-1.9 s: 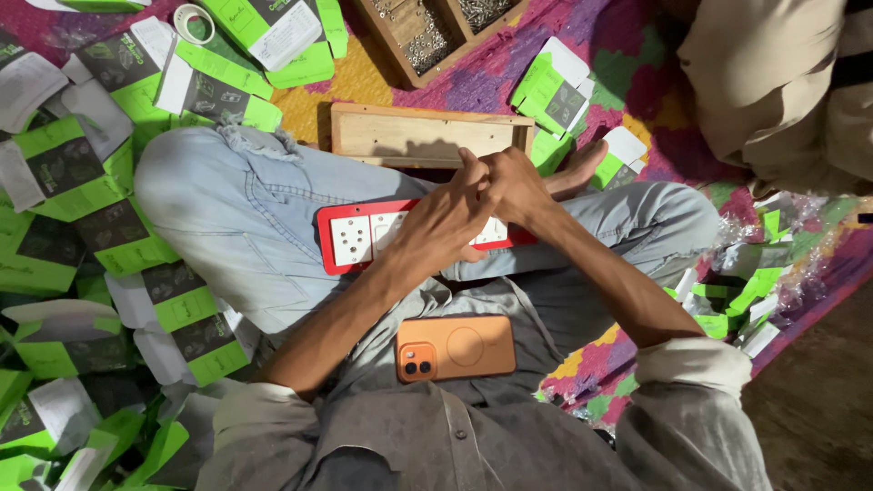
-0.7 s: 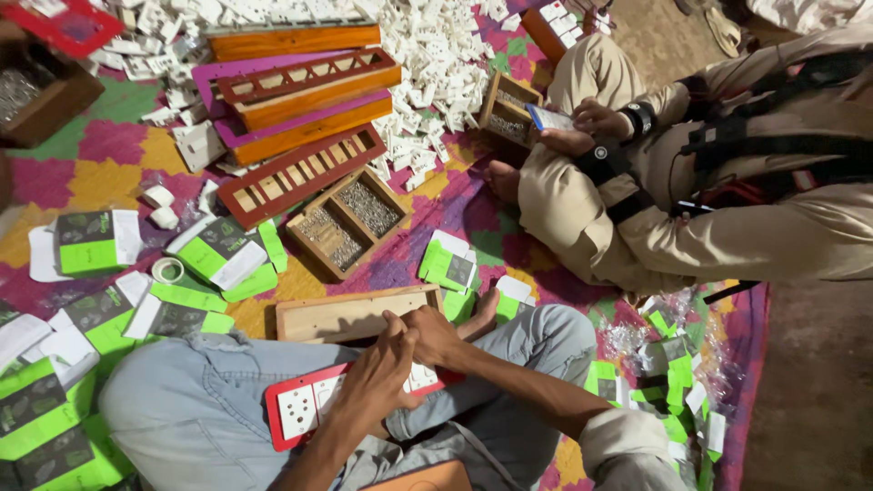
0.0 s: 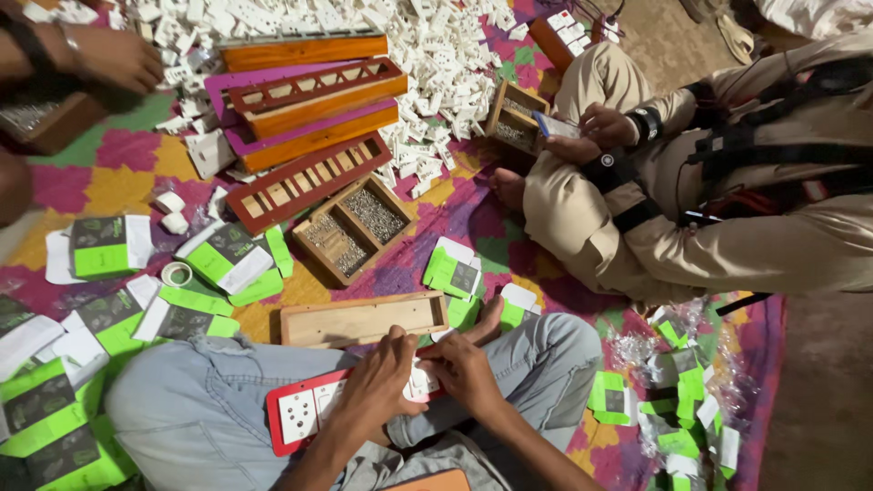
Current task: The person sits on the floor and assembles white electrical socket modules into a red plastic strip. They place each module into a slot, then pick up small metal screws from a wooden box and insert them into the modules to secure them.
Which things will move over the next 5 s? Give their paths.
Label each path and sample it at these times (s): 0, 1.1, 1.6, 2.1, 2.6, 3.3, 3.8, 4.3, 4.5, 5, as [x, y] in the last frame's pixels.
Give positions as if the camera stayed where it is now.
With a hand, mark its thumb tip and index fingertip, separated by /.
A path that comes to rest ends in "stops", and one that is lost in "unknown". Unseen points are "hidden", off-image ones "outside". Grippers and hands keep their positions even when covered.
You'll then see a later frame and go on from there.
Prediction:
red plastic strip with white socket modules: [366, 398] [374, 409] [380, 419] stops
left hand: [418, 413]/[412, 338] [427, 424]/[428, 364] [430, 431]/[433, 372] stops
right hand: [423, 366]/[425, 353] [401, 216]/[400, 209] [417, 234]/[398, 232] [413, 240]/[394, 239] [406, 247]/[394, 237] [397, 213]/[379, 210] [400, 214]/[380, 203] [395, 244]/[365, 221] [404, 234]/[384, 232] [401, 233]/[375, 223]

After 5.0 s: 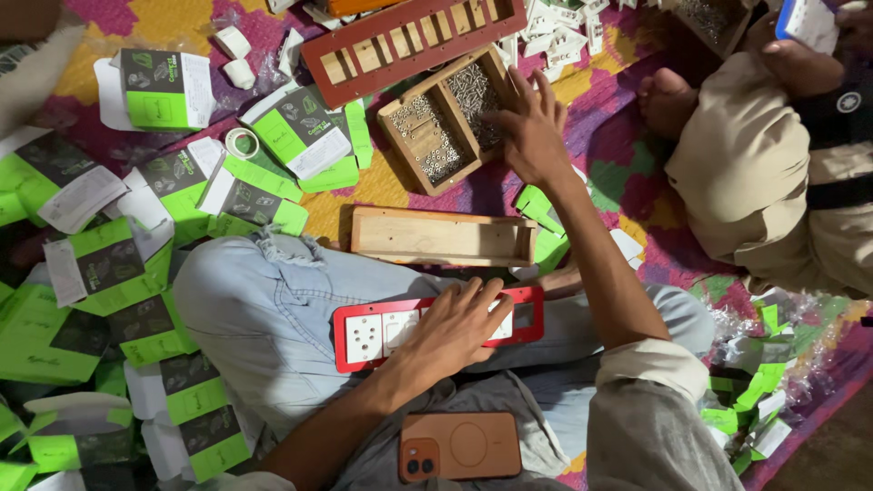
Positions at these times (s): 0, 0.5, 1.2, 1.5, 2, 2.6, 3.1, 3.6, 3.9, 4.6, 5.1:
red plastic strip with white socket modules: [439, 326] [440, 325] [441, 327] [442, 325] [442, 324] [431, 333] [430, 328] [433, 325] [432, 322] [429, 318] [429, 305]
left hand: [486, 354]/[504, 299] [487, 354]/[505, 299] [487, 344]/[505, 297] [475, 328]/[505, 297] [485, 342]/[507, 293] [487, 357]/[487, 292] [482, 353]/[486, 289] [482, 352]/[487, 291] [482, 352]/[487, 289] [482, 343]/[489, 276] [479, 329]/[487, 262]
right hand: [508, 127]/[477, 104] [491, 133]/[473, 101] [504, 92]/[485, 74] [501, 82]/[485, 63] [497, 87]/[497, 81] [517, 310]/[511, 296] [514, 312]/[509, 297] [510, 307]/[508, 295] [512, 306]/[508, 294] [513, 307]/[512, 288] [505, 288]/[511, 282]

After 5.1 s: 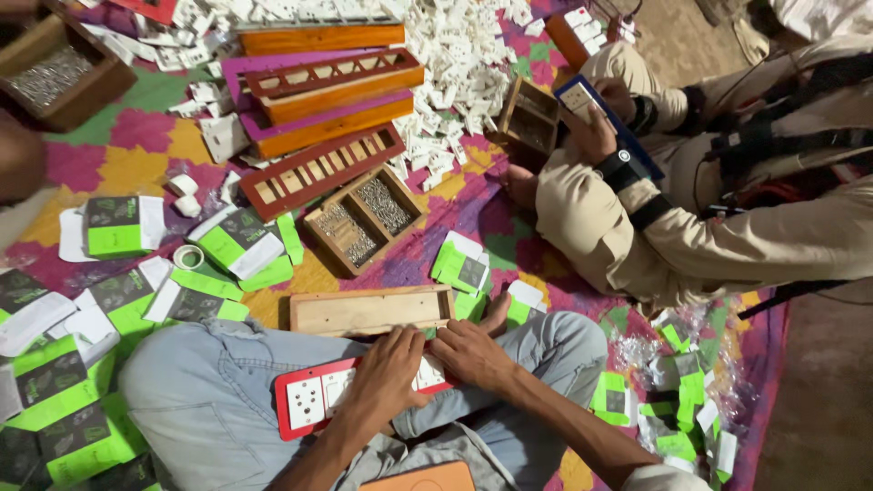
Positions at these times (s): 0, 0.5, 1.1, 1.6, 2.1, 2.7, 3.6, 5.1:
right hand: [439, 359]/[442, 351] [433, 353]/[441, 348] [432, 353]/[438, 348] [431, 346]/[442, 335] [436, 352]/[436, 339] [428, 355]/[428, 335] [431, 353]/[428, 337] [391, 324]/[399, 329]

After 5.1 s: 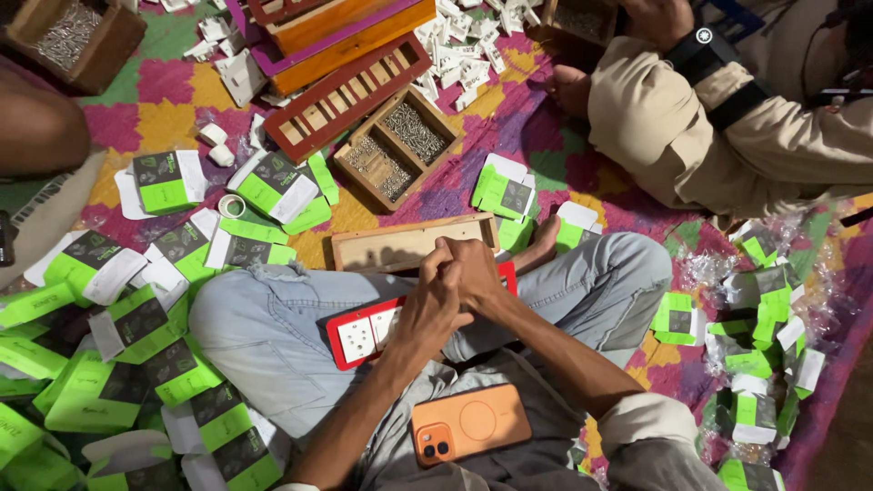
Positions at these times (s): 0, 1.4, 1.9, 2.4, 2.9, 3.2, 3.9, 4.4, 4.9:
left hand: [472, 318]/[458, 257] [475, 344]/[462, 282] [475, 348]/[471, 283] [474, 348]/[474, 288] [474, 346]/[475, 286] [474, 344]/[473, 282] [472, 339]/[471, 282] [473, 336]/[472, 281] [478, 342]/[480, 283]
right hand: [435, 254]/[444, 258] [498, 306]/[485, 289] [512, 299]/[512, 292] [496, 327]/[493, 318] [493, 328]/[493, 320] [488, 334]/[490, 322] [494, 328]/[495, 324] [491, 327]/[495, 325] [488, 324]/[497, 314]

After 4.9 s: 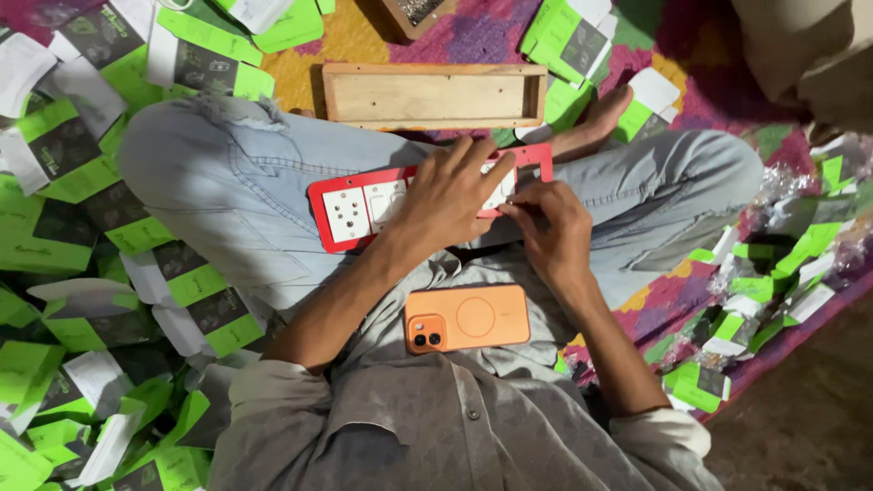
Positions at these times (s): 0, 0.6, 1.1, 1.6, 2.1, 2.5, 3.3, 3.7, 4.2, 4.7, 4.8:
red plastic strip with white socket modules: [431, 196] [437, 208] [442, 218] [441, 220] [448, 224] [449, 221] [447, 219] [440, 219] [433, 208] stops
small metal screw: hidden hidden hidden hidden hidden hidden hidden [580, 3] [539, 147] [513, 176] [514, 177]
left hand: [489, 222]/[509, 155] [494, 219]/[510, 175] [498, 226]/[511, 186] [494, 229]/[508, 188] [507, 225]/[516, 195] [506, 222]/[519, 191] [501, 227]/[517, 189] [496, 237]/[514, 187] [488, 229]/[494, 152] [489, 228]/[497, 161] [489, 225]/[498, 161]
right hand: [505, 206]/[520, 197] [516, 218]/[523, 203] [546, 220]/[533, 210] outside outside outside outside outside [552, 141]/[548, 137] [529, 183]/[524, 167] [530, 188]/[528, 171]

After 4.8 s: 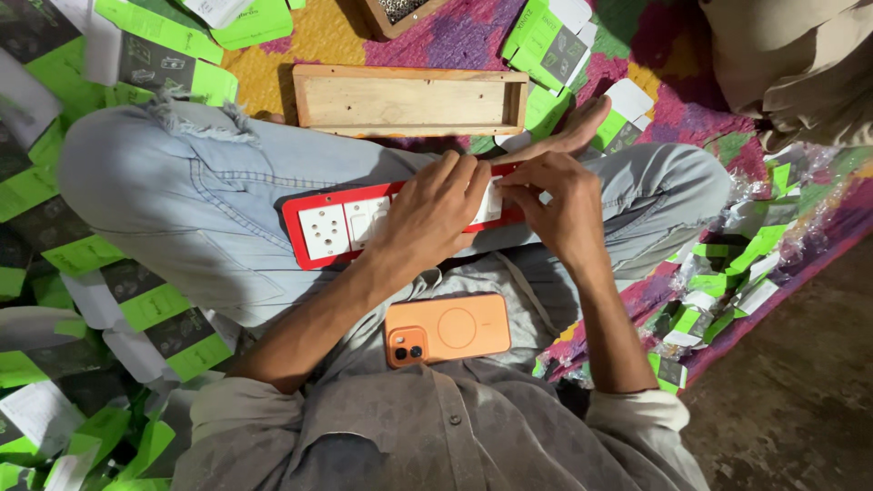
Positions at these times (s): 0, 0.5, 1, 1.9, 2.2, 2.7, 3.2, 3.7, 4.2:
left hand: [468, 231]/[479, 168] [474, 202]/[484, 168] [472, 200]/[481, 172] [465, 218]/[482, 169] [463, 226]/[475, 170] [463, 230]/[475, 163] [462, 231]/[476, 161] [466, 226]/[475, 160] [464, 219]/[475, 148]
right hand: [510, 194]/[508, 177] [514, 182]/[516, 159] [511, 179]/[502, 156] [500, 181]/[491, 157] [498, 178]/[491, 152] [504, 201]/[496, 172] [505, 188]/[499, 167] [505, 192]/[500, 169] [500, 187]/[498, 161]

